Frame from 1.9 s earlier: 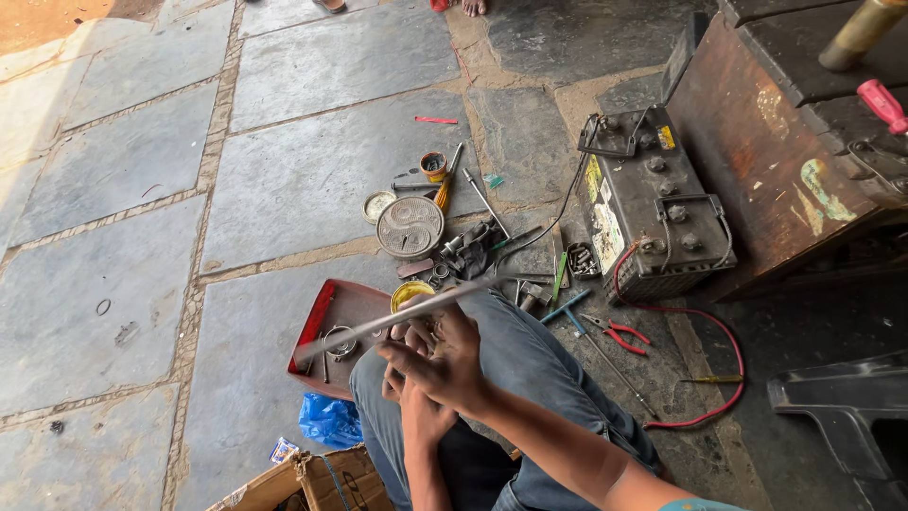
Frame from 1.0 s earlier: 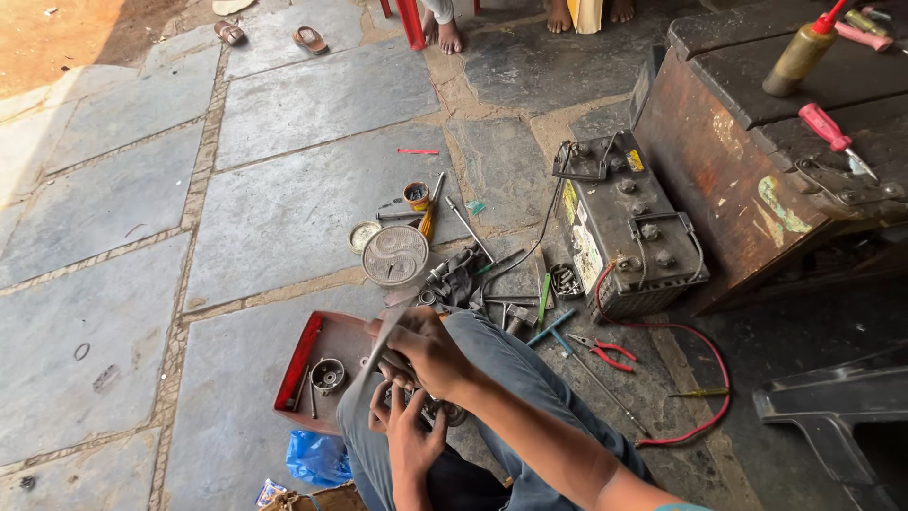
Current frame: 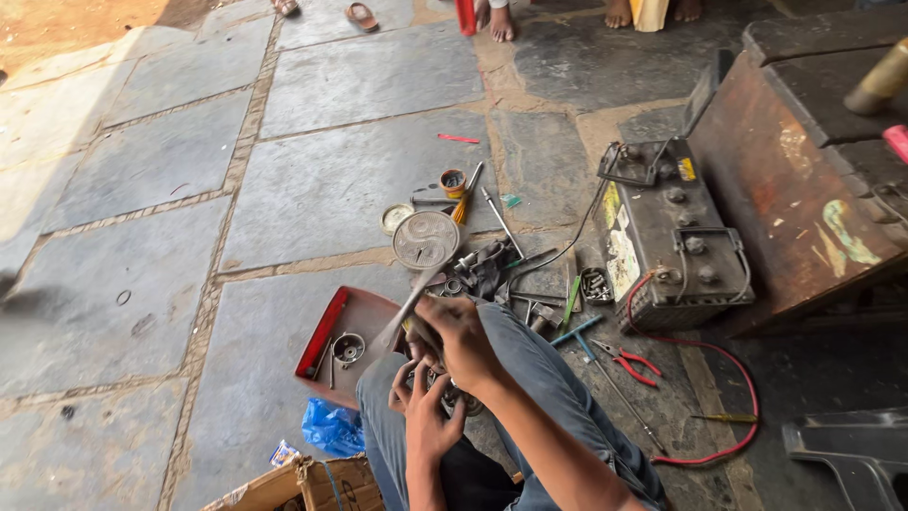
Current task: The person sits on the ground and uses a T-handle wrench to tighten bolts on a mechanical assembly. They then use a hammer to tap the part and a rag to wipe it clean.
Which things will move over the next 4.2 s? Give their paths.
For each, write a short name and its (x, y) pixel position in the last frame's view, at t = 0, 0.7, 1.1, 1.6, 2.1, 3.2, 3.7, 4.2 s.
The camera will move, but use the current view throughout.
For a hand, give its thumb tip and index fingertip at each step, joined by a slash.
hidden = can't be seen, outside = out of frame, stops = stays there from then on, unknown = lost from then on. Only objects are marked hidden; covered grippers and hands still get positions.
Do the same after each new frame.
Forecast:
steel T-handle wrench: (411, 309) (468, 328) (485, 259) (515, 230) (538, 228) (591, 285) (592, 307) (585, 299)
beige cylindrical motor casing with brush holder: hidden (436, 361) (438, 370) (452, 338) (452, 338) (440, 351) (450, 359) (450, 359)
starter motor body with armature and solenoid: (448, 397) (445, 376) (447, 385) (462, 352) (462, 352) (443, 352) (459, 371) (459, 371)
left hand: (463, 405)/(453, 375) (468, 401)/(458, 376) (470, 406)/(450, 386) (359, 331)/(353, 321) (344, 316)/(344, 305) (463, 394)/(468, 386) (426, 415)/(425, 399) (489, 401)/(433, 401)
right hand: (423, 300)/(417, 335) (460, 341)/(449, 333) (490, 232)/(479, 257) (494, 220)/(491, 237) (515, 227)/(514, 243) (576, 287)/(576, 304) (572, 311)/(569, 321) (565, 303)/(565, 320)

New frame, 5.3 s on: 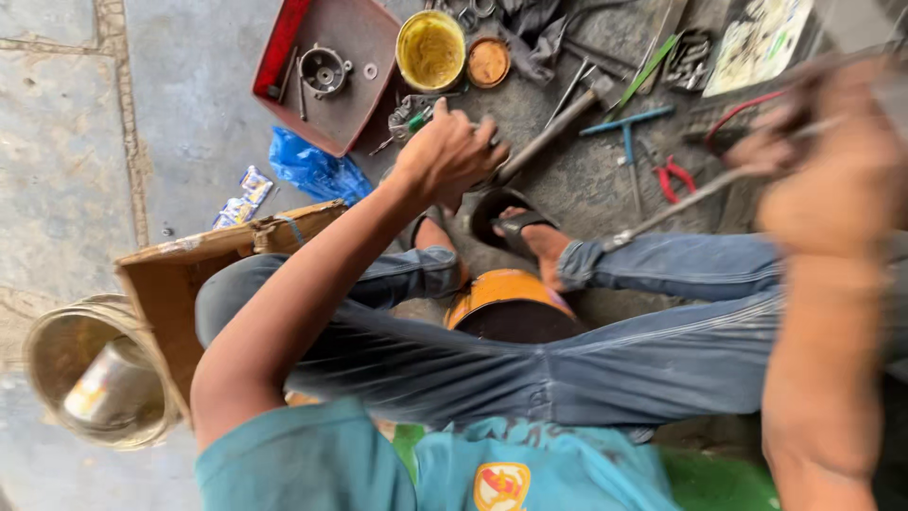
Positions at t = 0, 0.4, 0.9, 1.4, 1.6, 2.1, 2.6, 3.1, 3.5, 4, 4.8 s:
steel T-handle wrench: (759, 165) (597, 203) (555, 231) (536, 208) (585, 247) (575, 233) (531, 212) (618, 117) (600, 134) stops
wooden-handled hammer: (558, 128) (558, 128) (558, 128) (558, 128) (558, 128) (558, 128) (558, 128) (558, 128) (565, 124) (585, 137) (561, 207)
starter motor body with armature and solenoid: (471, 170) (470, 180) (465, 163) (474, 174) (478, 170) (476, 169) (476, 172) (476, 173) (440, 173) (447, 174) (482, 172)
left hand: (451, 201)/(494, 142) (443, 183)/(477, 146) (424, 180)/(458, 137) (437, 186)/(470, 145) (437, 182)/(469, 141) (435, 179)/(469, 129) (433, 173)/(465, 130) (440, 182)/(474, 143) (482, 159)/(490, 127) (494, 162)/(497, 147) (439, 197)/(464, 143)
right hand: (832, 88)/(780, 120) (585, 239)/(576, 265) (553, 244)/(541, 249) (556, 242)/(550, 248) (561, 241)/(556, 257) (561, 245)/(544, 242) (550, 237)/(539, 246) (620, 118)/(625, 133) (512, 124)/(515, 150) (563, 100)/(564, 114) (537, 218)/(545, 212)

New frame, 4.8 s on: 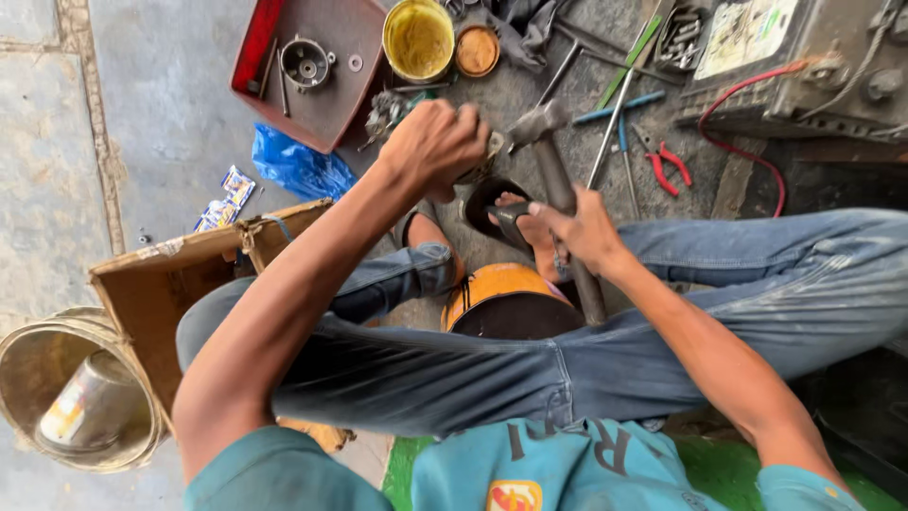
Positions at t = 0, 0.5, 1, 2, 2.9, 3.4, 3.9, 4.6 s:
wooden-handled hammer: (559, 192) (569, 170) (572, 195) (652, 236) (579, 158) (571, 175) (567, 183) (559, 191)
beige cylindrical motor casing with brush holder: (444, 146) (437, 147) (440, 149) (435, 150) (394, 135) (356, 121) (456, 273) (504, 305)
starter motor body with armature and solenoid: (480, 158) (475, 151) (480, 158) (469, 147) (443, 153) stops
right hand: (537, 202)/(545, 197) (548, 189)/(556, 187) (552, 227)/(551, 215) (575, 245)/(579, 230) (590, 147)/(576, 176) (559, 166)/(565, 174) (556, 172)/(560, 180) (549, 180)/(553, 187)

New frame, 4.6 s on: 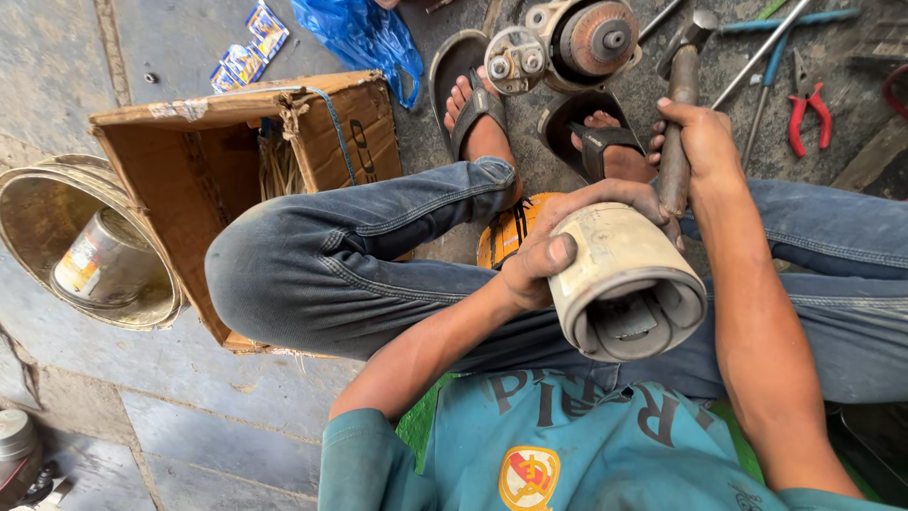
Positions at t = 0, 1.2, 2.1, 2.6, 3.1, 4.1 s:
wooden-handled hammer: (678, 121) (669, 125) (703, 134) stops
beige cylindrical motor casing with brush holder: (624, 281) (655, 290) (629, 273) (650, 290) (668, 286) (623, 288)
starter motor body with armature and solenoid: (575, 45) (575, 45) (575, 45) (582, 49) (584, 53) (524, 73)
left hand: (558, 250)/(651, 220) (612, 254)/(665, 239) (596, 246)/(633, 229) (626, 267)/(655, 252) (652, 270)/(673, 250) (553, 238)/(650, 233)
right hand: (663, 101)/(662, 111) (653, 114)/(655, 113) (656, 119)/(682, 80) (578, 82)/(610, 25) (609, 84)/(638, 28) (667, 312)/(675, 274)

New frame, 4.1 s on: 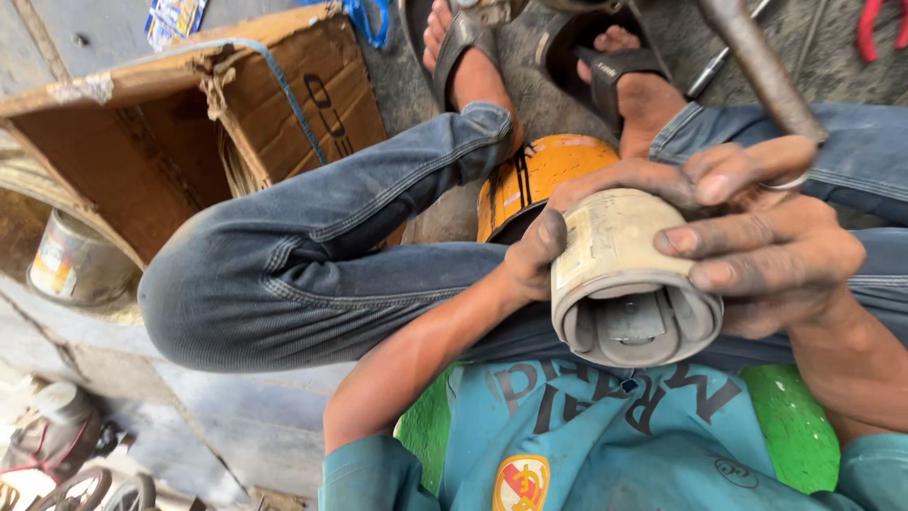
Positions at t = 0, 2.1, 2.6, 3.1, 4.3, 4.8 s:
beige cylindrical motor casing with brush holder: (634, 278) hidden hidden outside outside outside
left hand: (544, 223)/(670, 199) outside unknown

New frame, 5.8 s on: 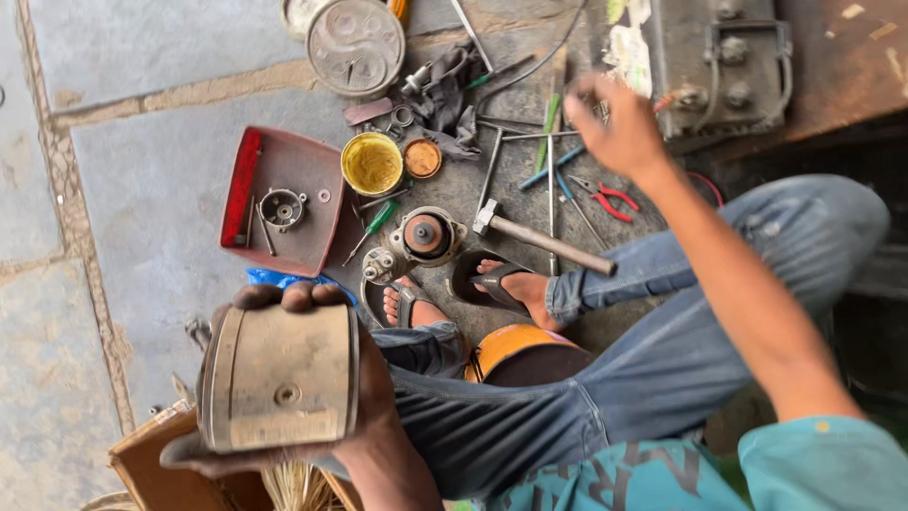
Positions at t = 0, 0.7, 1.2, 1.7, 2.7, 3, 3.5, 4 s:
beige cylindrical motor casing with brush holder: (281, 376) (425, 343) (478, 313) (502, 334) (486, 325) (468, 322) (436, 317) (450, 312)
green hacksaw blade: (548, 131) (548, 131) (548, 131) (531, 127) (585, 180) (553, 214) (543, 340) (534, 323)
left hand: (182, 483)/(250, 324) (336, 386)/(377, 298) (477, 350)/(456, 277) (501, 388)/(475, 288) (417, 328)/(455, 284) (396, 332)/(434, 284) (376, 352)/(420, 289) (386, 350)/(430, 284)
right hand: (566, 109)/(568, 97) (535, 170)/(532, 167) (537, 156)/(538, 157) (523, 132)/(534, 127) (580, 212)/(575, 213) (554, 232)/(530, 219) (616, 321)/(552, 316) (570, 336)/(534, 315)

